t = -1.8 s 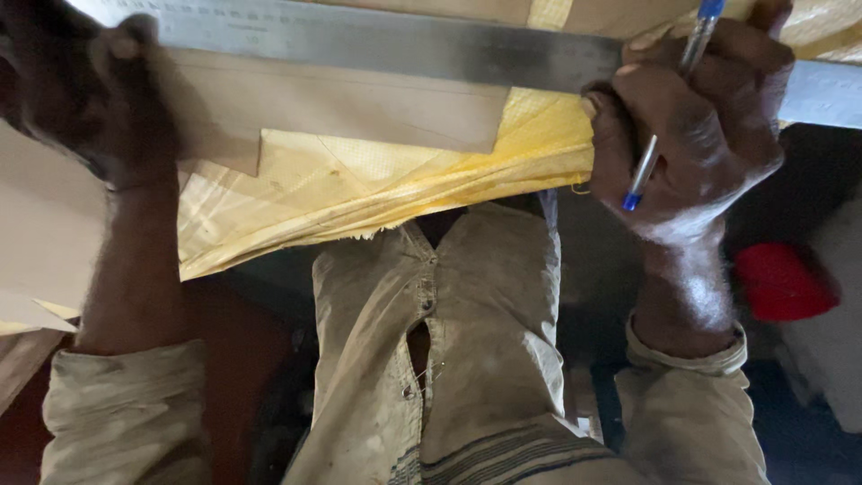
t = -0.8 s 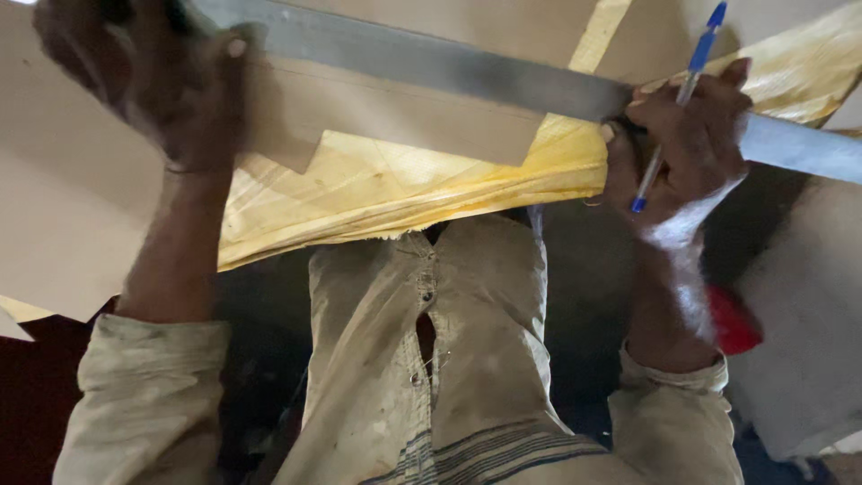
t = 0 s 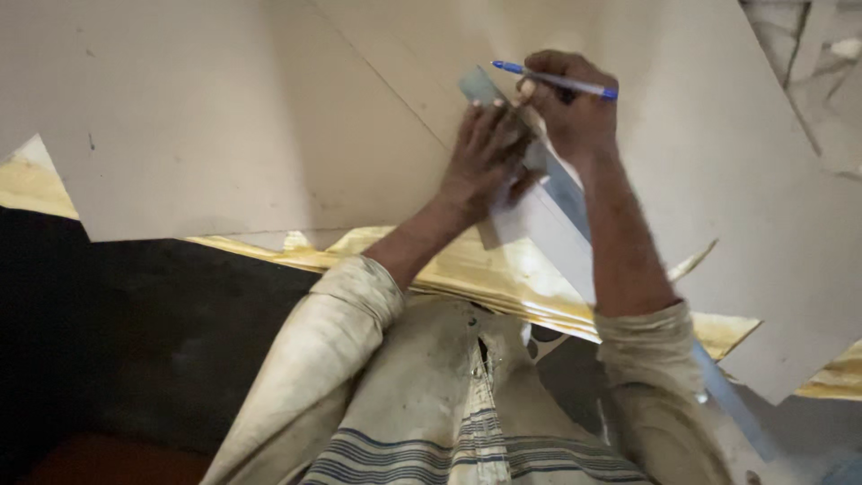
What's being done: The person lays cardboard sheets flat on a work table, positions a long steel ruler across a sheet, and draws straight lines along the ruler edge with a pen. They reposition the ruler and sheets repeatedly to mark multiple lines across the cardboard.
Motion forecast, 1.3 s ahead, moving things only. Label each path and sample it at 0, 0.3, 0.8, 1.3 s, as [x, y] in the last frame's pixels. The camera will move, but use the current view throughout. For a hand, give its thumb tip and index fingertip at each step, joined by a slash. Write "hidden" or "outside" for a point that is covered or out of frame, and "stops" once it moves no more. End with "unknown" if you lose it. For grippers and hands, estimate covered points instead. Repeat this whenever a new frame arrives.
blue ballpoint pen: [555, 79] [544, 21] [517, 43] [534, 30]
right hand: [534, 90]/[537, 71] [515, 41]/[521, 40] [501, 59]/[506, 58] [503, 63]/[505, 62]

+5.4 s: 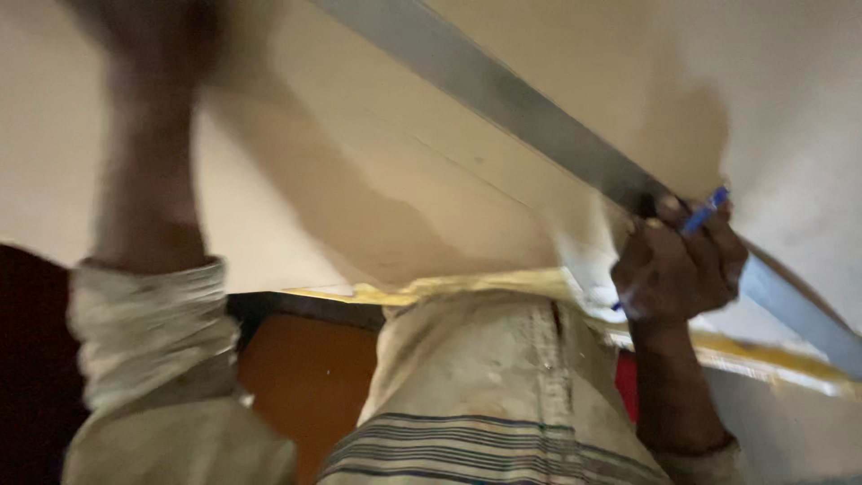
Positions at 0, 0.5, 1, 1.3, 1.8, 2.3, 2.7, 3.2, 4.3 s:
long steel ruler: [552, 132] [554, 88] [555, 133] [545, 140] [550, 141] [600, 119] [540, 44] outside outside
blue ballpoint pen: [673, 245] [676, 223] [663, 245] [654, 249] [665, 246] [689, 228] [774, 96] outside [639, 25]
right hand: [664, 219]/[651, 230] [662, 200]/[658, 204] [661, 220]/[649, 227] [649, 217]/[637, 229] [653, 209]/[647, 228] [678, 192]/[674, 200] [739, 37]/[719, 23] outside outside

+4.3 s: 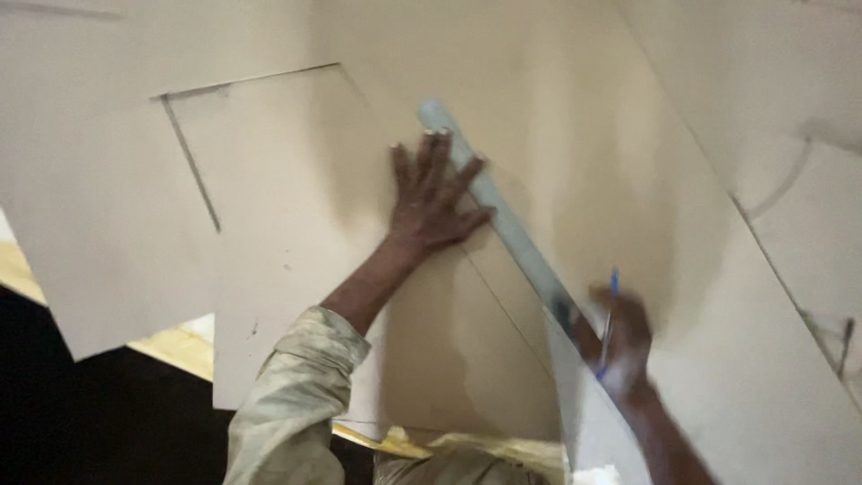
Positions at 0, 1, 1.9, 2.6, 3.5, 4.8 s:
long steel ruler: [552, 290] [685, 260] [653, 270] [651, 259] [658, 253] [665, 177]
blue ballpoint pen: [607, 323] [756, 395] [744, 424] [745, 428] [761, 420] [681, 39]
left hand: [489, 215]/[480, 157] [573, 111]/[568, 54] [516, 108]/[507, 29] [550, 110]/[522, 33] [550, 114]/[524, 41] [614, 110]/[598, 37]
right hand: [586, 304]/[594, 291] [738, 374]/[751, 369] [719, 400]/[736, 399] [726, 404]/[737, 404] [746, 393]/[749, 394] [645, 45]/[636, 45]

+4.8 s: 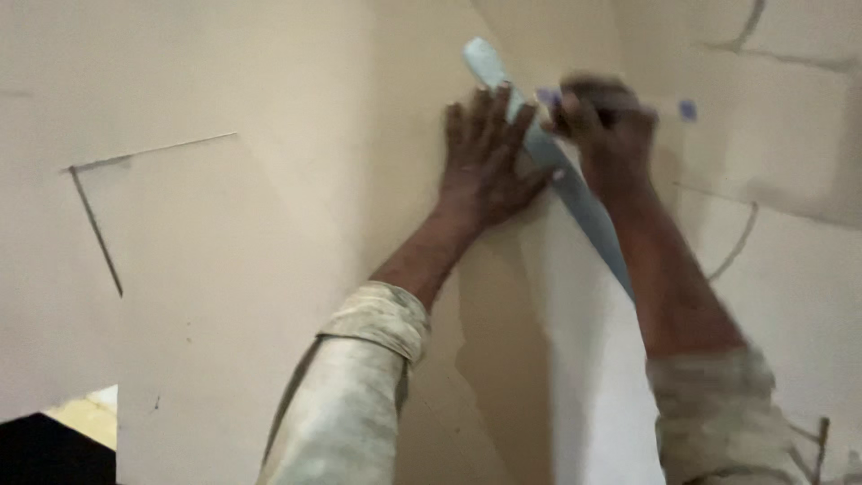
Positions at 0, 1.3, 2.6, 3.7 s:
long steel ruler: [609, 249] [589, 203] [534, 297] [492, 305]
blue ballpoint pen: [616, 104] outside outside outside
long cardboard sheet: [552, 242] [552, 242] [552, 242] [417, 288]
left hand: [552, 175]/[529, 100] [568, 174]/[543, 98] [326, 202]/[337, 190] [271, 419]/[266, 407]
right hand: [577, 110]/[571, 107] [541, 23]/[542, 26] outside outside

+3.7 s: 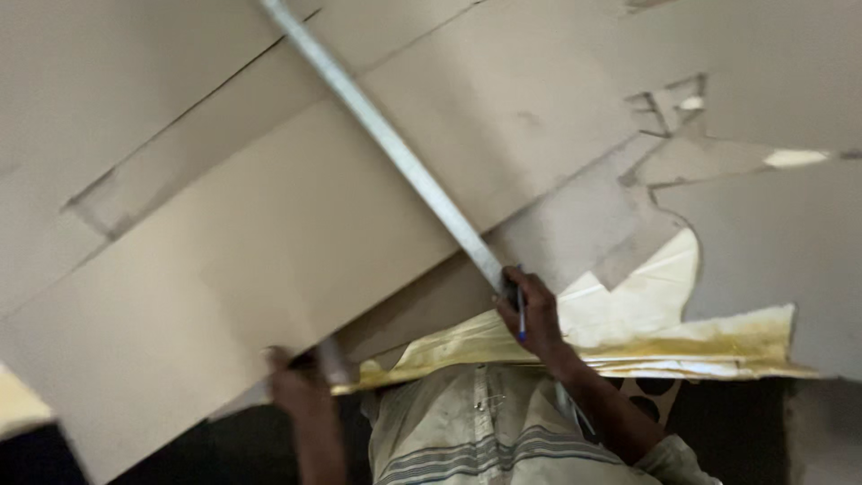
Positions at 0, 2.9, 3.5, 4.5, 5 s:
long steel ruler: [397, 151] [479, 277] [473, 260] [466, 248] [445, 272]
blue ballpoint pen: [521, 310] [548, 356] [547, 352] [528, 247] [587, 362]
long cardboard sheet: [364, 209] [418, 253] stops
right hand: [500, 299]/[509, 270] [530, 335]/[537, 327] [528, 332]/[539, 321] [478, 240]/[481, 234] [559, 367]/[573, 343]

